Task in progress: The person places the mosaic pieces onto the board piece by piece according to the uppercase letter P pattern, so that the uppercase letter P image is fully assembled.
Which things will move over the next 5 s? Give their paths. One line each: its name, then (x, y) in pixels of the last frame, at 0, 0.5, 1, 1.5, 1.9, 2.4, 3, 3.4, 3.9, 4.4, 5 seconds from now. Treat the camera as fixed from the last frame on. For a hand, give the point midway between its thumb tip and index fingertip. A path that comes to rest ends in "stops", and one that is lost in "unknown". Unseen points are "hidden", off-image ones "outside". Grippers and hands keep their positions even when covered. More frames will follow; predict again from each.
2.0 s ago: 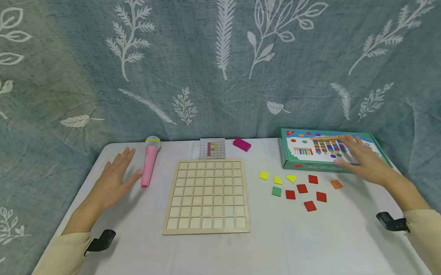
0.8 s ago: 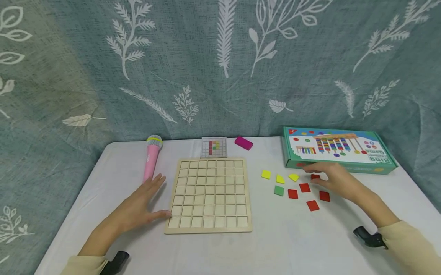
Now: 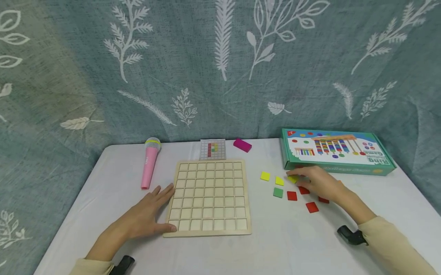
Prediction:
yellow cut-corner mosaic tile: (293, 179) (293, 179) (294, 180) (294, 179) (293, 179) (283, 173) (262, 172) (246, 173) (231, 175) (220, 176) (218, 175)
right hand: (280, 178) (278, 177) (279, 177) (278, 178) (276, 176) (268, 172) (248, 169) (234, 168) (217, 170) (206, 170) (205, 167)

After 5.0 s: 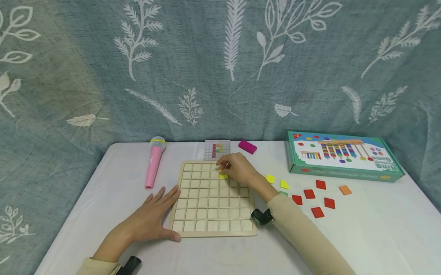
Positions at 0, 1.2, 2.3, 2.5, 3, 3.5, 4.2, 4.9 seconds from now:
right hand: (210, 168) (212, 169) (236, 163) (245, 165) (268, 169) (293, 172) (325, 183) (327, 189)

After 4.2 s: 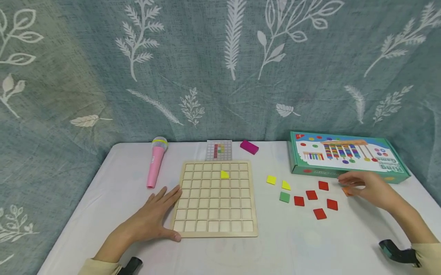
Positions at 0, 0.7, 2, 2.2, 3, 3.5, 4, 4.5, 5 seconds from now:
orange square mosaic tile: (347, 191) (349, 193) (326, 184) (315, 184) (287, 176) (268, 174) (250, 174) (235, 175) (225, 175)
right hand: (328, 184) (330, 190) (311, 181) (299, 181) (274, 173) (255, 170) (238, 170) (222, 171) (210, 170)

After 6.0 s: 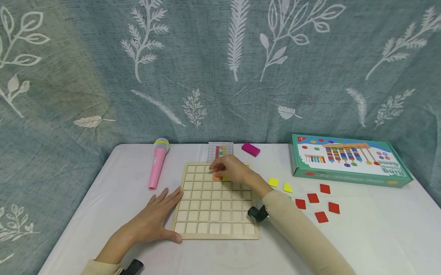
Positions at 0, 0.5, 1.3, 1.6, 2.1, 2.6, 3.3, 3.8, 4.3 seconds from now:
right hand: (204, 171) (204, 172) (211, 166) (223, 166) (242, 171) (258, 176) (297, 181) (308, 189) (309, 189)

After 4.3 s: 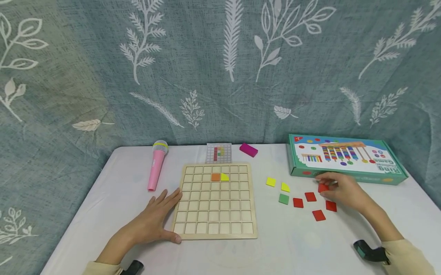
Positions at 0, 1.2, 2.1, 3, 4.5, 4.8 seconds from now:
red square mosaic tile: (322, 187) (307, 184) (280, 178) (257, 180) (215, 179) (208, 175)
right hand: (306, 185) (292, 179) (267, 173) (243, 176) (203, 174) (196, 171)

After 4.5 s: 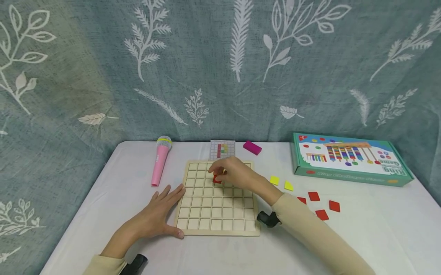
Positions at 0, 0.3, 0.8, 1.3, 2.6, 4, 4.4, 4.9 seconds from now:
red square mosaic tile: (216, 180) (210, 175) stops
right hand: (205, 174) (198, 170) (196, 168) (197, 170) (199, 166) (237, 177) (251, 182) (278, 187)

